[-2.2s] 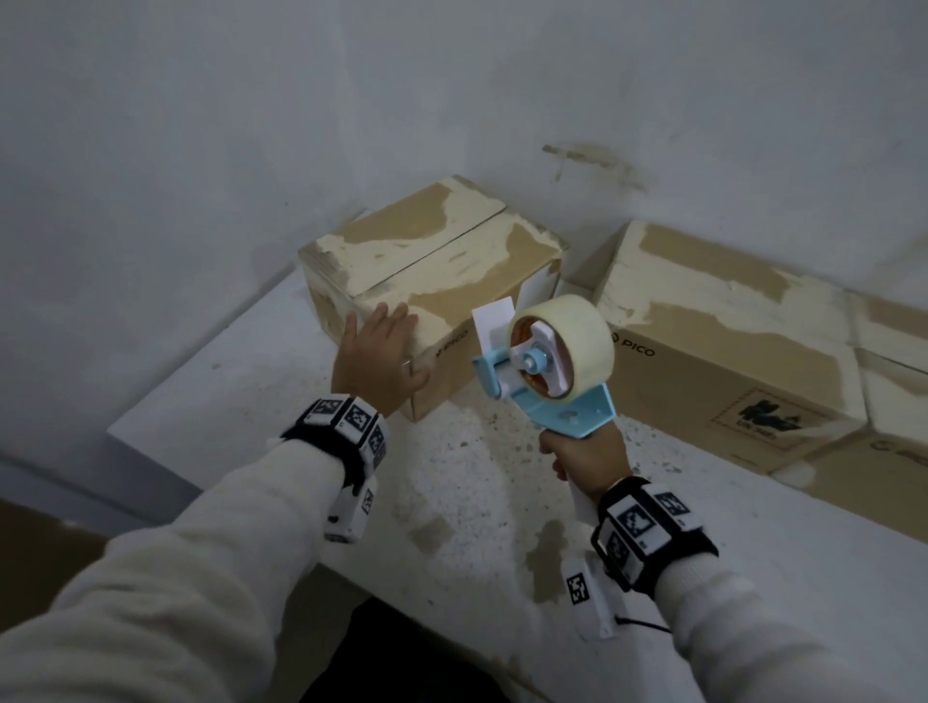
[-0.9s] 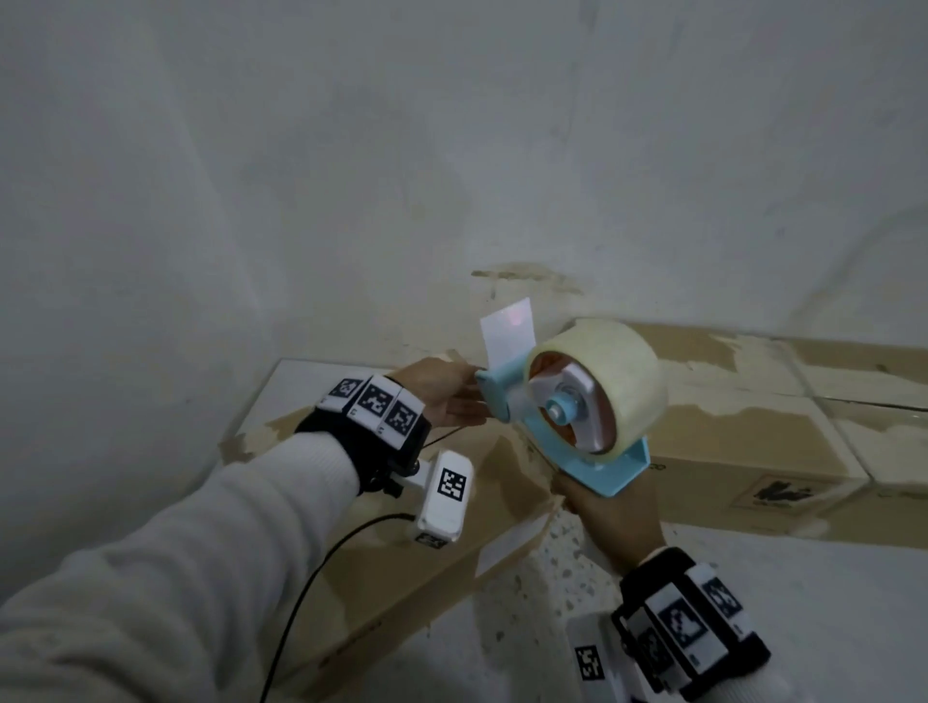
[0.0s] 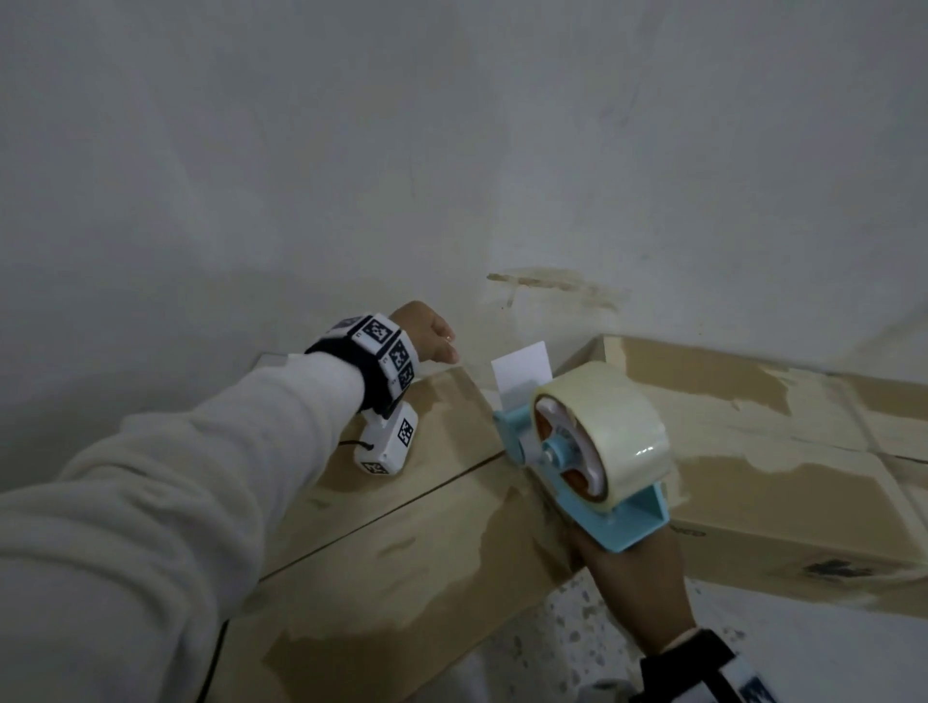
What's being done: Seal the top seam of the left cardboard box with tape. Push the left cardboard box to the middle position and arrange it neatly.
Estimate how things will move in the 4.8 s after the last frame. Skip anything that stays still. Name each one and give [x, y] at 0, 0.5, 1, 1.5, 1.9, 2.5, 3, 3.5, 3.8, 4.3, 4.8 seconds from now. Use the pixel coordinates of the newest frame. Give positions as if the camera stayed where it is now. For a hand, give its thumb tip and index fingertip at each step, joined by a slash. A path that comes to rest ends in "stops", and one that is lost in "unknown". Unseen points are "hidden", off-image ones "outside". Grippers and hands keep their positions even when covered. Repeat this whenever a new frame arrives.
blue tape dispenser with clear tape roll: [587, 449] [581, 451] [563, 446] [640, 556] [663, 583] [639, 532] [700, 589] [646, 571] [643, 613] [611, 701] outside
cardboard box with white label: [399, 544] [399, 544] [399, 544] [399, 544] [399, 544] [399, 544] [399, 544] [399, 544] [399, 544] [367, 563] [442, 515]
left hand: [459, 363]/[452, 344] [453, 366]/[421, 352] [476, 406]/[454, 359] [480, 427]/[452, 363] [513, 490]/[514, 411] [540, 556]/[540, 491] [545, 544]/[548, 464] [549, 521]/[534, 453] [548, 525]/[530, 451] [562, 526]/[529, 449] [592, 559]/[575, 469]
right hand: [562, 520]/[591, 489] [553, 519]/[584, 488] [541, 514]/[569, 494] [640, 662]/[672, 670] [649, 686]/[666, 670] [643, 646]/[669, 646] outside [640, 698]/[664, 701] outside outside/[653, 679] [677, 695]/[647, 640]

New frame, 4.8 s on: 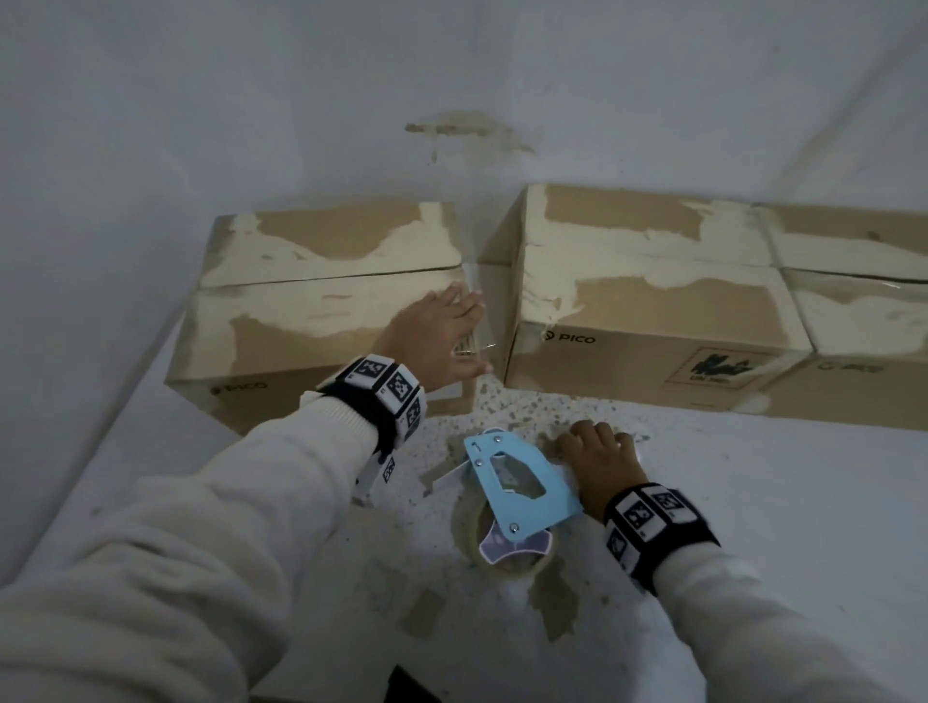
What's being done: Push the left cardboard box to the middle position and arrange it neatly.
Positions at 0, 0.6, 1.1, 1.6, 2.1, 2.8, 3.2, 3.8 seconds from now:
blue tape dispenser with clear tape roll: [515, 496] [499, 481] stops
cardboard box with white label: [331, 307] [309, 306] [294, 309] [261, 338] [298, 327] [304, 327] [299, 324] [293, 321]
left hand: [490, 364]/[482, 296] [368, 330]/[341, 280] [255, 350]/[197, 310] [185, 362]/[189, 320] [210, 294]/[210, 267] [220, 247]/[219, 212] [212, 262]/[228, 259] [223, 263]/[228, 245]
right hand: [575, 475]/[558, 441] [453, 325]/[451, 300] [451, 322]/[474, 294] [464, 339]/[465, 321] [449, 292]/[452, 262] [442, 245]/[433, 230] [443, 253]/[452, 231] [431, 251]/[454, 239]

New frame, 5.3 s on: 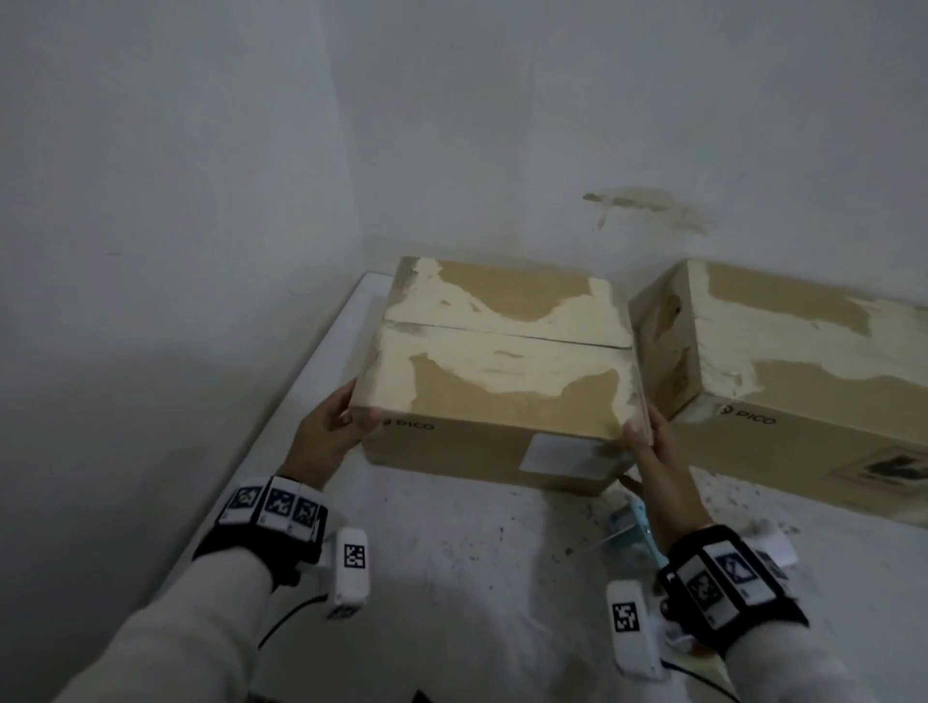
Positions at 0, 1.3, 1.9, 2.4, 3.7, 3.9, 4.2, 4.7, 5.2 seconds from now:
left hand: [382, 410]/[375, 376] [347, 377]/[361, 401] [367, 383]/[356, 380] [350, 395]/[361, 393] [445, 349]/[406, 307] [511, 373]/[486, 325] [508, 389]/[478, 331] [454, 363]/[425, 316] [436, 358]/[397, 307]
right hand: [624, 417]/[629, 399] [654, 443]/[630, 466] [648, 424]/[646, 430] [646, 430]/[648, 457] [612, 361]/[628, 336] [502, 376]/[506, 329] [487, 386]/[507, 342] [562, 384]/[581, 344] [586, 381]/[610, 341]

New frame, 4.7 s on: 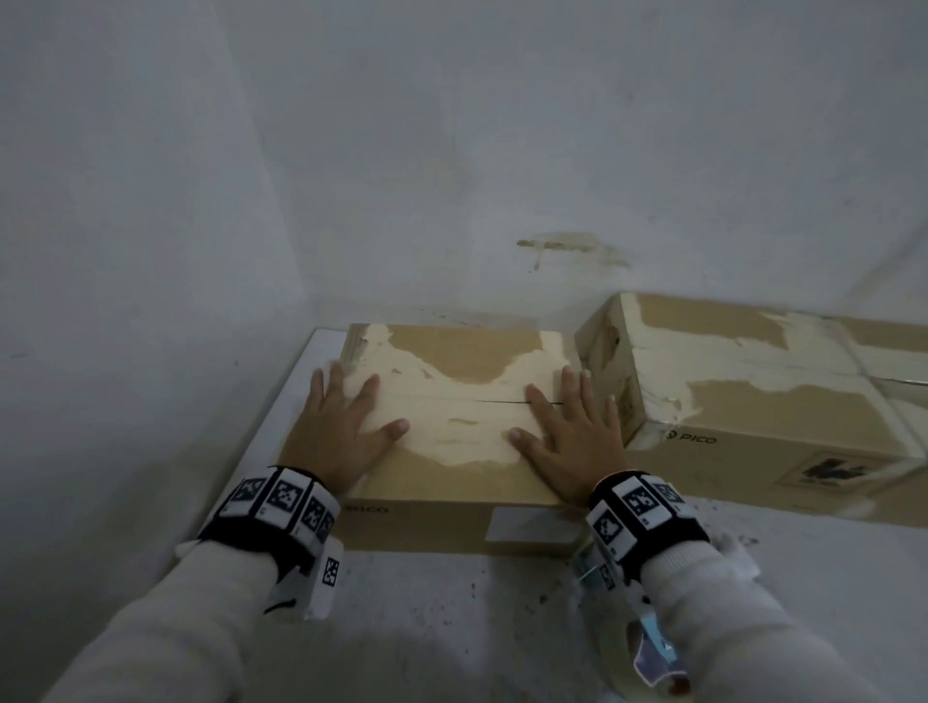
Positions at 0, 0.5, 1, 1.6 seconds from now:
cardboard box with white label: [458, 428] [458, 430] [464, 426] [506, 364]
left hand: [404, 420]/[372, 373] [386, 417]/[343, 367] [430, 523]/[405, 413] [477, 423]/[461, 339]
right hand: [512, 430]/[528, 385] [536, 422]/[555, 380] [493, 531]/[526, 421] [535, 430]/[563, 355]

